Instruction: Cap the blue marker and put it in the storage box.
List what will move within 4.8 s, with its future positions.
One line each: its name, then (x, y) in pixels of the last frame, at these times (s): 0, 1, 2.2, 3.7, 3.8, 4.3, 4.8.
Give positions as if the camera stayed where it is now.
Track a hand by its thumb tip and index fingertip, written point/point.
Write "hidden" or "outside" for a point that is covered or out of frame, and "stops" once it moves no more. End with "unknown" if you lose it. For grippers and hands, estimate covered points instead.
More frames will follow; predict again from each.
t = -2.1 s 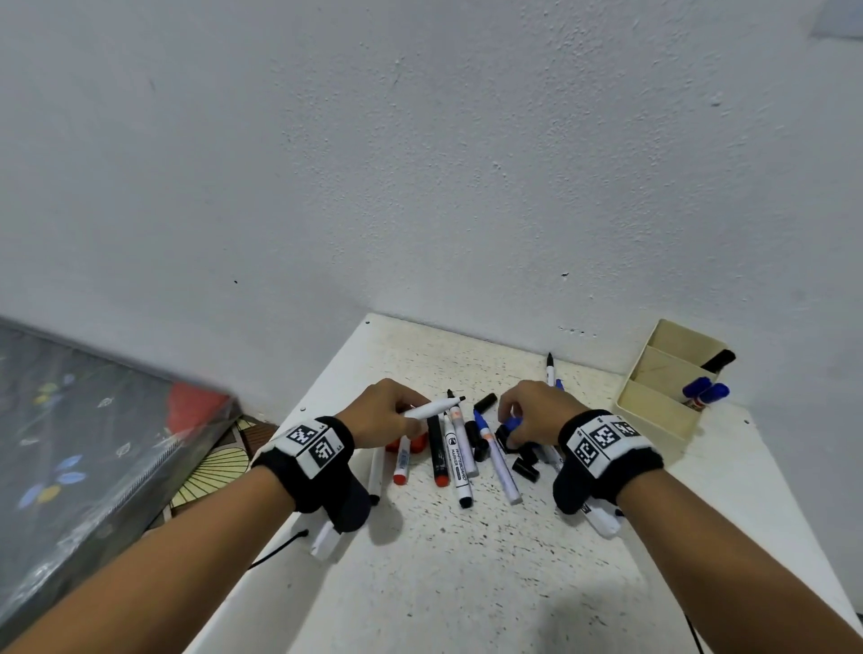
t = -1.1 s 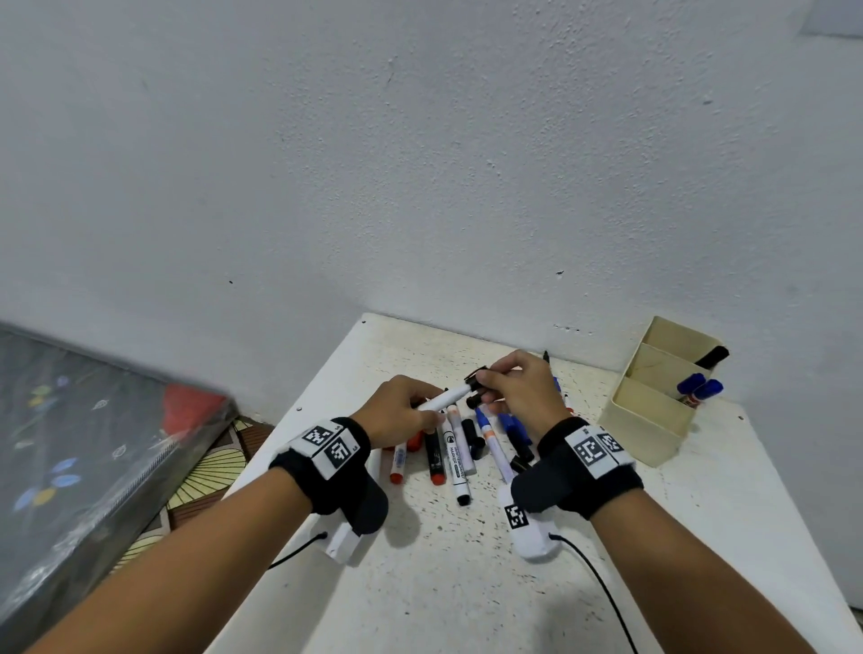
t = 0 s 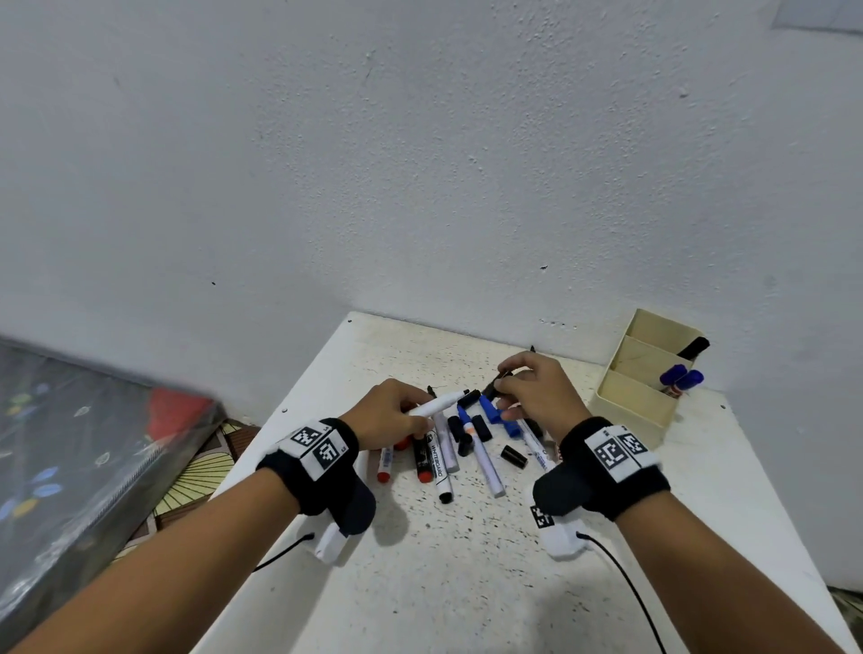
white marker with black tip: (434, 405) (436, 403) (428, 401) (436, 407) (441, 411) (482, 359) hidden
black marker cap with clip: (496, 383) (527, 407) stops
black marker cap: hidden hidden (481, 370) (460, 405) (465, 407) (511, 351) hidden
left hand: (428, 424)/(438, 423) (431, 422)/(438, 423) (422, 419)/(427, 421) (440, 417)/(426, 429) (443, 415)/(419, 434) (469, 381)/(484, 344) unknown
right hand: (501, 384)/(498, 374) (553, 410)/(530, 394) (468, 386)/(491, 366) (464, 409)/(457, 401) (463, 411)/(457, 401) (491, 344)/(494, 348) unknown

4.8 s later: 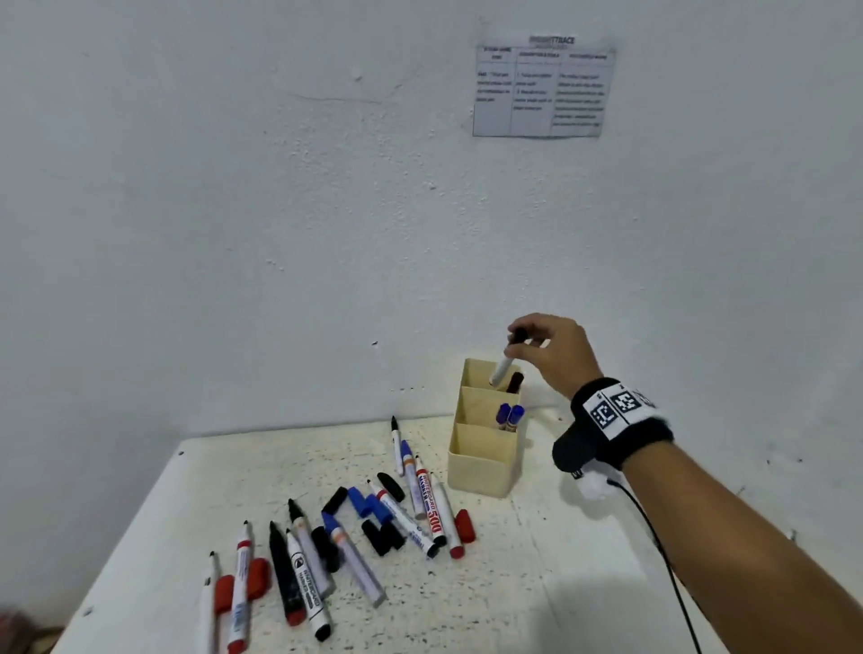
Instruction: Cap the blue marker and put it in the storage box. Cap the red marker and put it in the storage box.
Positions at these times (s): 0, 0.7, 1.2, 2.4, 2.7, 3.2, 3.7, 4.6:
white marker with red label: (403, 519) (403, 519) (406, 525) (282, 485) (345, 495) (317, 532) (317, 534) (329, 534)
black marker cap: (392, 534) (392, 534) (392, 534) (411, 502) (483, 541) (372, 487) (346, 508) (377, 512)

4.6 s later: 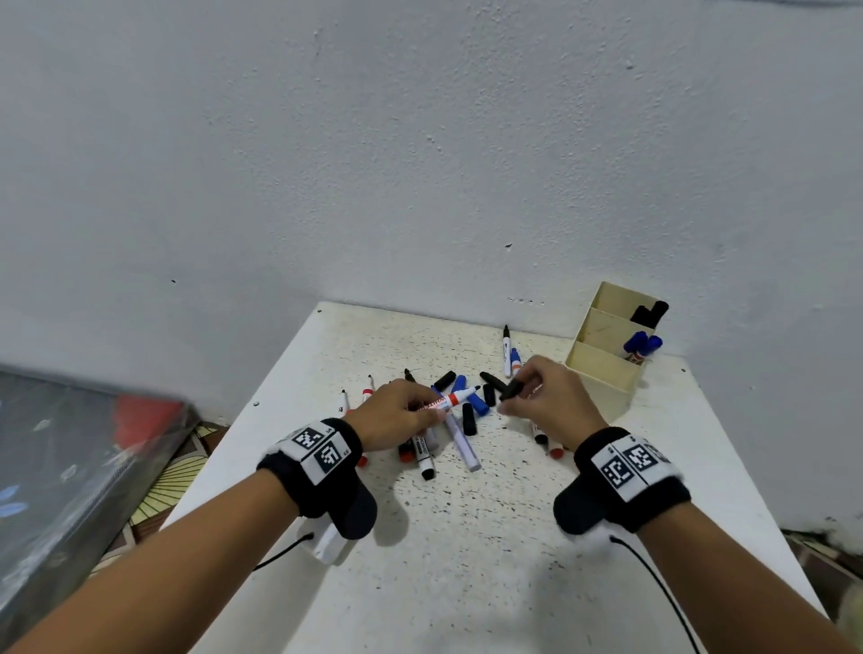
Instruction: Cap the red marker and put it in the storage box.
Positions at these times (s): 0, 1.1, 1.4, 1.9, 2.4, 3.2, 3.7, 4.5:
white marker with red label: (444, 402) (409, 400) (412, 399) (411, 395) (394, 392) (418, 393) (396, 388) (389, 383)
black marker cap: (469, 419) (467, 415) (473, 373) (439, 378) (441, 383) (445, 376) (473, 414) (473, 414)
black marker cap: (444, 382) (444, 382) (444, 382) hidden hidden hidden (448, 379) (423, 350)
left hand: (443, 409)/(449, 418) (415, 403)/(411, 420) (417, 402)/(413, 417) (420, 397)/(414, 412) (396, 398)/(390, 415) (422, 396)/(418, 411) (399, 394)/(394, 411) (394, 387)/(389, 402)
right hand: (497, 409)/(513, 387) (467, 436)/(464, 401) (457, 392)/(478, 370) (439, 376)/(457, 370) (455, 395)/(445, 384) (441, 366)/(459, 366) (458, 374)/(454, 369) (415, 362)/(421, 339)

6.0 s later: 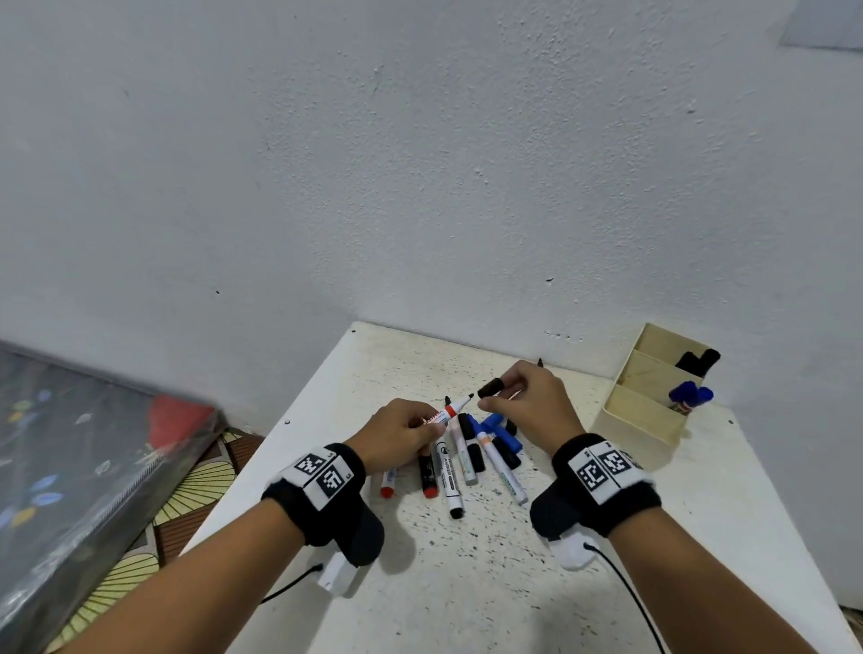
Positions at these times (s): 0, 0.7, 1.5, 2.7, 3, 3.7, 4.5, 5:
white marker with red label: (441, 417) (436, 416) (440, 418) (470, 424) (471, 422) (452, 430) (451, 416) (457, 415)
black marker cap with clip: hidden hidden hidden hidden hidden (534, 418) (497, 385) (497, 385)
black marker cap: (491, 388) (506, 398) (500, 390) (511, 404) (499, 407) (524, 440) stops
left hand: (443, 423)/(438, 440) (437, 423)/(435, 436) (443, 424)/(438, 440) (476, 428)/(472, 443) (478, 430)/(470, 443) (450, 435)/(448, 452) (450, 426)/(453, 438) (457, 422)/(461, 434)
right hand: (477, 403)/(496, 392) (509, 393)/(515, 390) (499, 400)/(496, 379) (515, 395)/(512, 387) (501, 401)/(499, 394) (546, 400)/(536, 399) (509, 380)/(506, 369) (509, 382)/(506, 372)

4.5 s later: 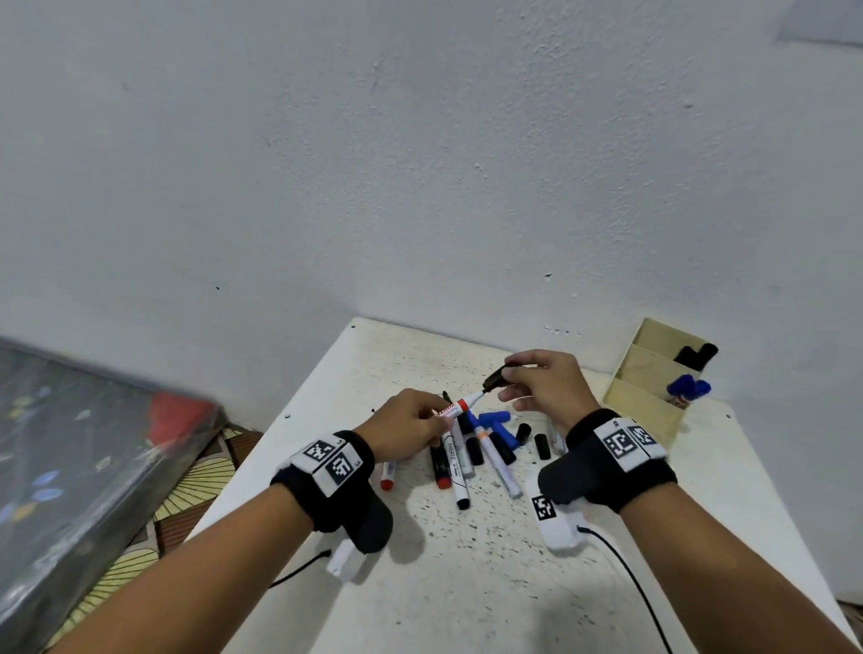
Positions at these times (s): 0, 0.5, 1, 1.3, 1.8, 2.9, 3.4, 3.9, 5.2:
white marker with red label: (450, 410) (456, 409) (444, 407) (451, 410) (473, 416) (462, 423) (464, 420) (469, 409) (457, 393)
black marker cap with clip: (496, 379) (497, 379) (523, 410) hidden hidden (531, 405) hidden hidden hidden
black marker cap: (522, 433) (522, 433) (522, 433) (524, 400) (523, 390) hidden hidden hidden hidden
short black marker cap: (542, 446) (542, 446) (542, 446) (542, 446) (542, 446) hidden (522, 408) (510, 394) (492, 377)
left hand: (449, 419)/(453, 431) (456, 416)/(460, 427) (445, 414)/(450, 423) (451, 418)/(457, 429) (473, 421)/(479, 432) (461, 431)/(466, 441) (462, 430)/(466, 437) (465, 415)/(469, 427) (455, 399)/(461, 409)
right hand: (508, 374)/(505, 363) (508, 376)/(505, 366) (529, 411)/(520, 402) (539, 392)/(527, 388) (538, 383)/(522, 379) (541, 464)/(535, 432) (533, 403)/(534, 397) (521, 391)/(523, 381) (475, 377)/(507, 370)

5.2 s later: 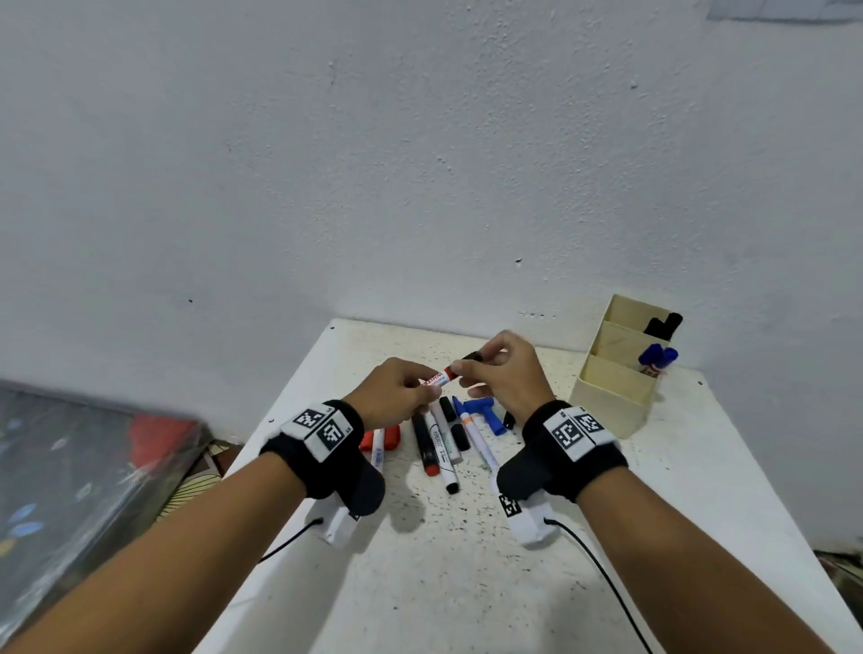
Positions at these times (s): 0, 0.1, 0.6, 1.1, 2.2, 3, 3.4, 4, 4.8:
white marker with red label: (437, 380) (433, 381) (415, 389) (414, 394) (440, 379) (441, 412) (424, 394) (437, 401) (404, 391)
black marker cap: (460, 437) (460, 437) (460, 437) (459, 432) (469, 357) (476, 411) (479, 387) (473, 399) (483, 417)
left hand: (436, 386)/(442, 395) (434, 387)/(440, 395) (415, 398)/(421, 404) (414, 401)/(417, 412) (442, 385)/(441, 403) (441, 416)/(443, 423) (436, 402)/(422, 420) (448, 405)/(436, 432) (404, 385)/(393, 416)
right hand: (453, 362)/(483, 353) (455, 355)/(474, 359) (500, 409)/(498, 396) (467, 432)/(462, 425) (470, 357)/(479, 351) (478, 419)/(467, 417) (470, 398)/(458, 384) (457, 406)/(455, 402) (481, 428)/(468, 420)

